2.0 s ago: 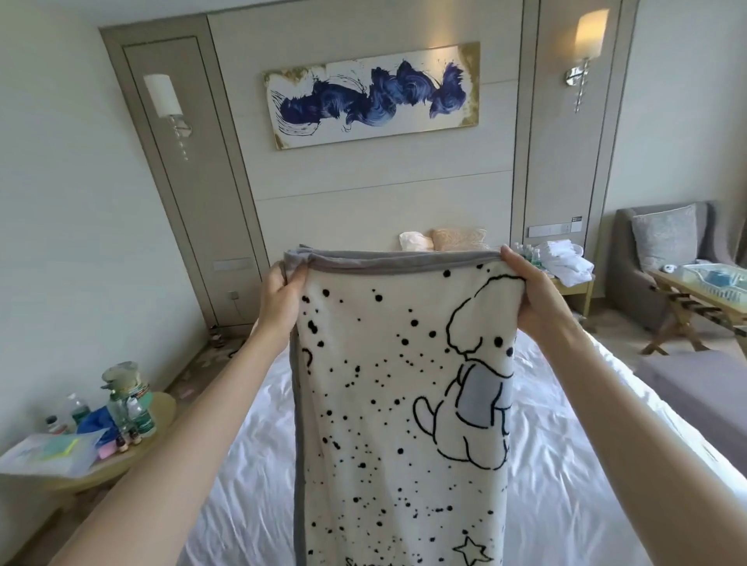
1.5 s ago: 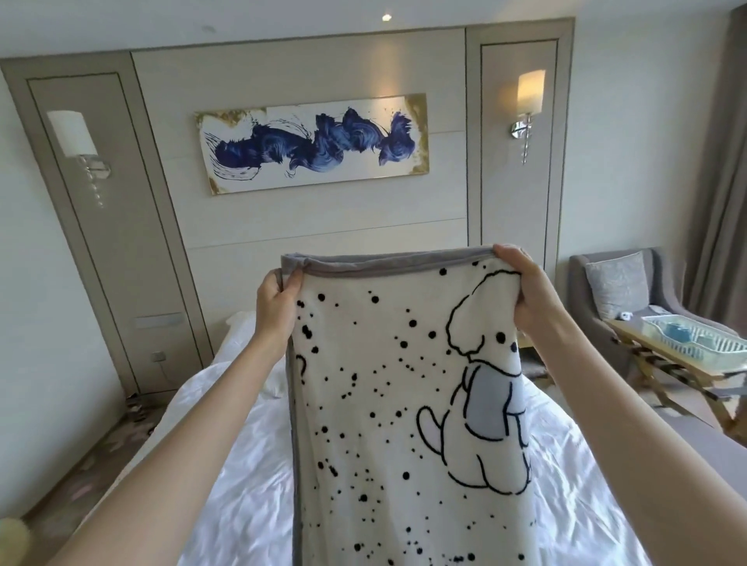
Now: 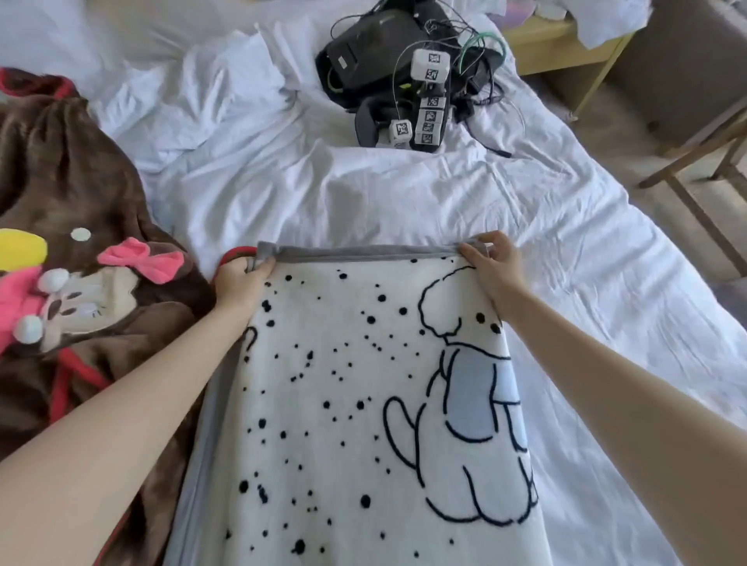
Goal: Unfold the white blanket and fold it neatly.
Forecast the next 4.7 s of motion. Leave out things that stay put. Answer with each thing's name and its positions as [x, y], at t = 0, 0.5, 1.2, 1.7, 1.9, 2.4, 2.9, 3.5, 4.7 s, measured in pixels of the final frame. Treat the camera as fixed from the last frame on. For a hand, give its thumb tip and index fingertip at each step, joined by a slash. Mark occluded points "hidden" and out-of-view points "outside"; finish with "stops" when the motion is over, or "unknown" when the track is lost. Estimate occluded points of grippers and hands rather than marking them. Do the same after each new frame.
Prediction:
white spotted blanket with gray trim: [371, 455] [376, 501] [376, 501] [373, 487] [373, 510] [393, 498] [429, 516] [445, 526] [426, 548]
left hand: [271, 256]/[255, 278] [250, 345]/[232, 327] outside outside unknown
right hand: [460, 244]/[471, 244] [488, 345]/[513, 357] outside unknown

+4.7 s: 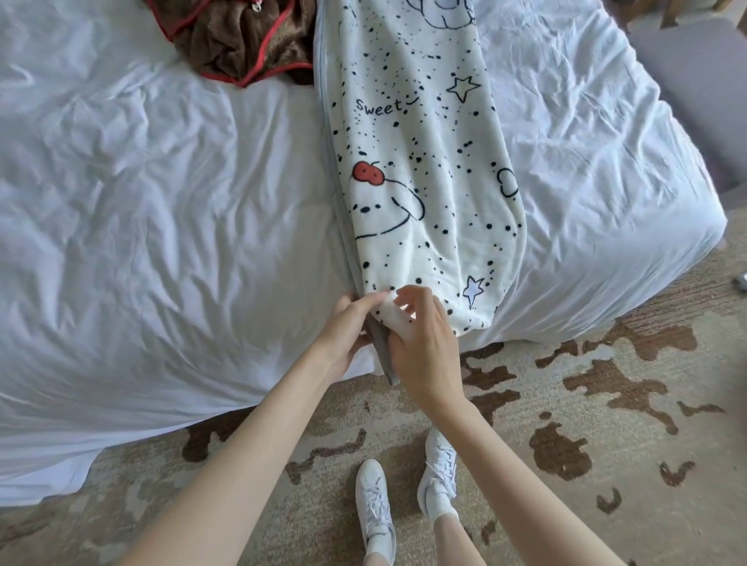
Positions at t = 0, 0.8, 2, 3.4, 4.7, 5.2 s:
white spotted blanket with gray trim: [420, 152] [424, 153] [428, 155] [430, 168] [437, 66] [418, 80]
left hand: [390, 289]/[385, 303] [352, 276]/[353, 273] [385, 303]/[352, 305] [392, 310]/[354, 310] [370, 173]/[360, 177] [351, 121]/[346, 132]
right hand: [386, 318]/[400, 297] [536, 282]/[539, 255] [536, 332]/[537, 320] [527, 346]/[527, 319] [580, 177]/[595, 177] [521, 132]/[532, 126]

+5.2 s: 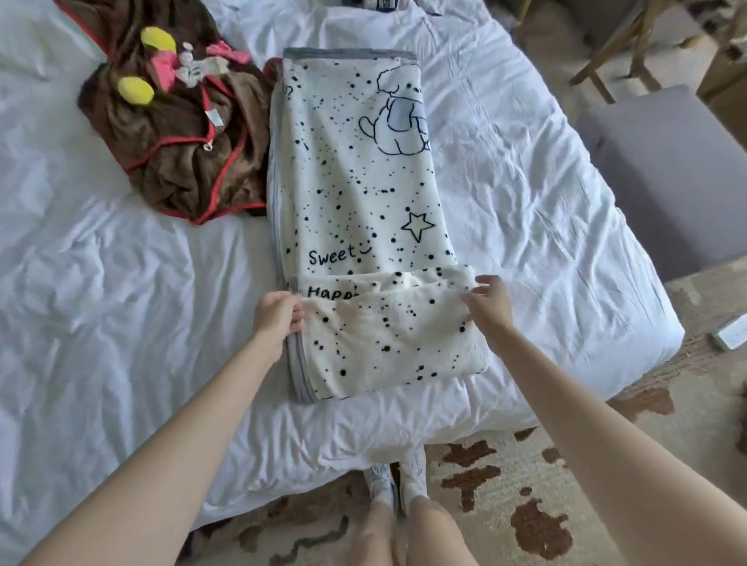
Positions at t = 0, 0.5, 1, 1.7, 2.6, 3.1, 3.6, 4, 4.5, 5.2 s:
white spotted blanket with gray trim: [368, 228] [363, 225] [365, 224] [365, 218] [368, 223] [387, 264] [387, 240] [385, 235] [383, 234] [392, 261]
left hand: [298, 294]/[295, 297] [343, 306]/[338, 307] [336, 278]/[333, 286] [372, 345]/[357, 316] [306, 372]/[321, 357] [310, 371]/[324, 355] [323, 259]/[302, 260] [312, 250]/[298, 257] [304, 248]/[286, 250] [325, 281]/[309, 292]
right hand: [466, 295]/[479, 281] [431, 299]/[437, 292] [436, 278]/[441, 278] [415, 328]/[418, 308] [452, 343]/[448, 336] [471, 358]/[463, 352] [453, 252]/[481, 248] [464, 231]/[478, 237] [470, 231]/[474, 250] [464, 293]/[472, 291]

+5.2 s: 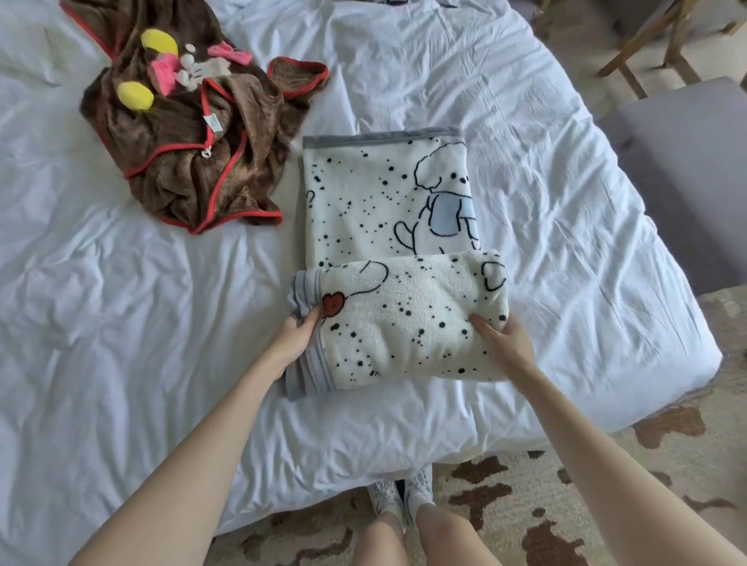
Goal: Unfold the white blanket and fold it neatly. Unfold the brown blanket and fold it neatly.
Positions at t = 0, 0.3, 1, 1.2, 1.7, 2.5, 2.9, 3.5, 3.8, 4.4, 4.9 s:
white spotted blanket with gray trim: [397, 274] [402, 289] [392, 201] [387, 201] [387, 201] [397, 200] [420, 195] [412, 178] stops
brown blanket with red trim: [193, 111] [193, 111] [193, 111] [193, 111] [193, 111] [193, 111] [193, 111] [193, 111] [199, 115] [192, 115] [210, 116]
left hand: [322, 299]/[308, 308] [322, 301]/[307, 319] [293, 129]/[292, 152] [335, 136]/[330, 115] [362, 187]/[360, 158] [340, 182]/[321, 158] [355, 184]/[340, 168] [278, 175]/[279, 169] [235, 183]/[213, 175] [244, 182]/[243, 183] [226, 145]/[213, 136]
right hand: [472, 314]/[482, 312] [501, 307]/[516, 315] [476, 116]/[489, 109] [443, 130]/[454, 106] [412, 182]/[413, 156] [459, 179]/[472, 178] [481, 168]/[498, 166] [370, 159]/[376, 137] [301, 171]/[299, 159] [263, 172]/[252, 172] [313, 156]/[308, 156]

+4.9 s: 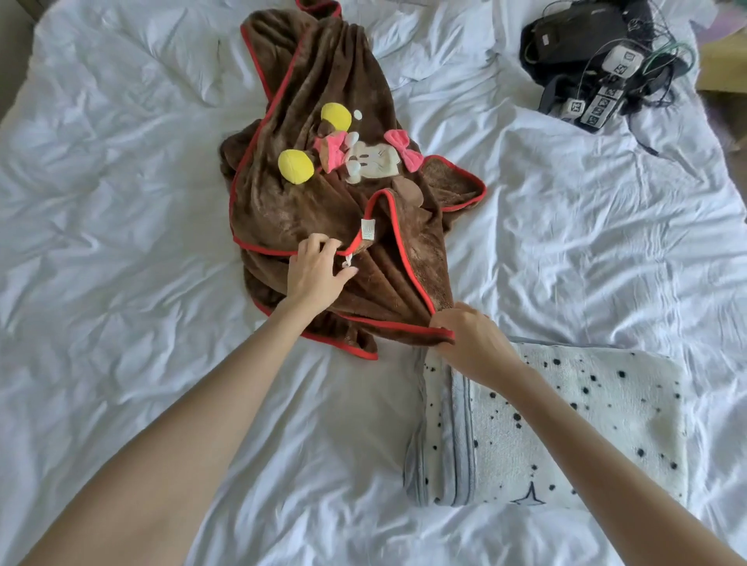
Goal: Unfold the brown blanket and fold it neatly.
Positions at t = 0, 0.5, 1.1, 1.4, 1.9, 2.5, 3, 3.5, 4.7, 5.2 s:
brown blanket with red trim: [338, 193] [340, 196] [345, 213] [344, 135] hidden [373, 402] [358, 348] [336, 280] [349, 253] [376, 288]
left hand: [349, 268]/[338, 250] [362, 257]/[355, 260] [348, 204]/[352, 209] unknown
right hand: [444, 341]/[440, 345] [439, 319]/[464, 334] [502, 263]/[518, 263] unknown

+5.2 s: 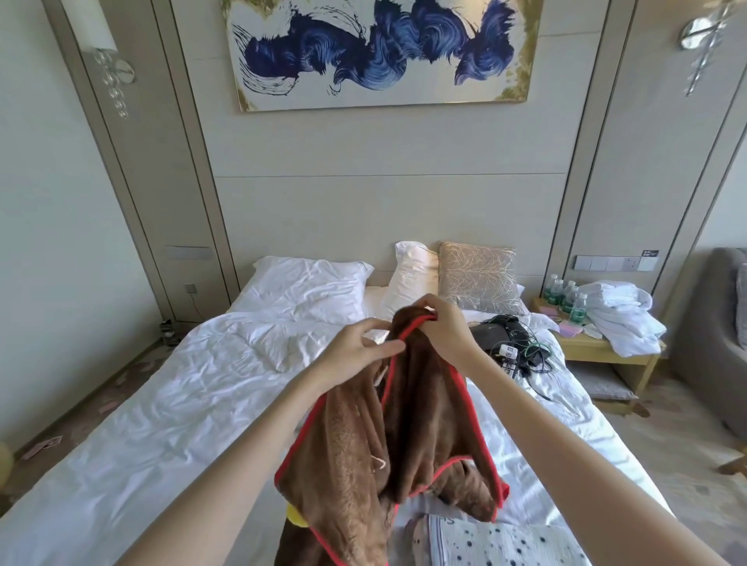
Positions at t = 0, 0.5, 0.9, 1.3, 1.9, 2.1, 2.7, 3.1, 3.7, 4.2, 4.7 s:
brown blanket with red trim: [379, 449] [370, 438] [363, 452] [348, 483] [355, 465] [355, 463] [357, 466] [366, 465] [368, 466] [352, 453] [299, 404]
left hand: [403, 343]/[398, 328] [337, 305]/[339, 319] [350, 329]/[349, 322] [354, 360]/[347, 347] [287, 387]/[273, 405] [283, 385]/[262, 408] [346, 317]/[349, 323] [352, 325]/[357, 319] [358, 321]/[371, 316] [317, 301]/[333, 298] [194, 232]/[212, 230]
right hand: [427, 326]/[410, 316] [451, 357]/[451, 354] [424, 342]/[426, 336] [355, 372]/[357, 373] [404, 336]/[406, 332] [426, 334]/[425, 333] [382, 320]/[373, 311] [372, 327]/[365, 317] [369, 322]/[383, 328] [346, 358]/[332, 342] [332, 314]/[356, 314]

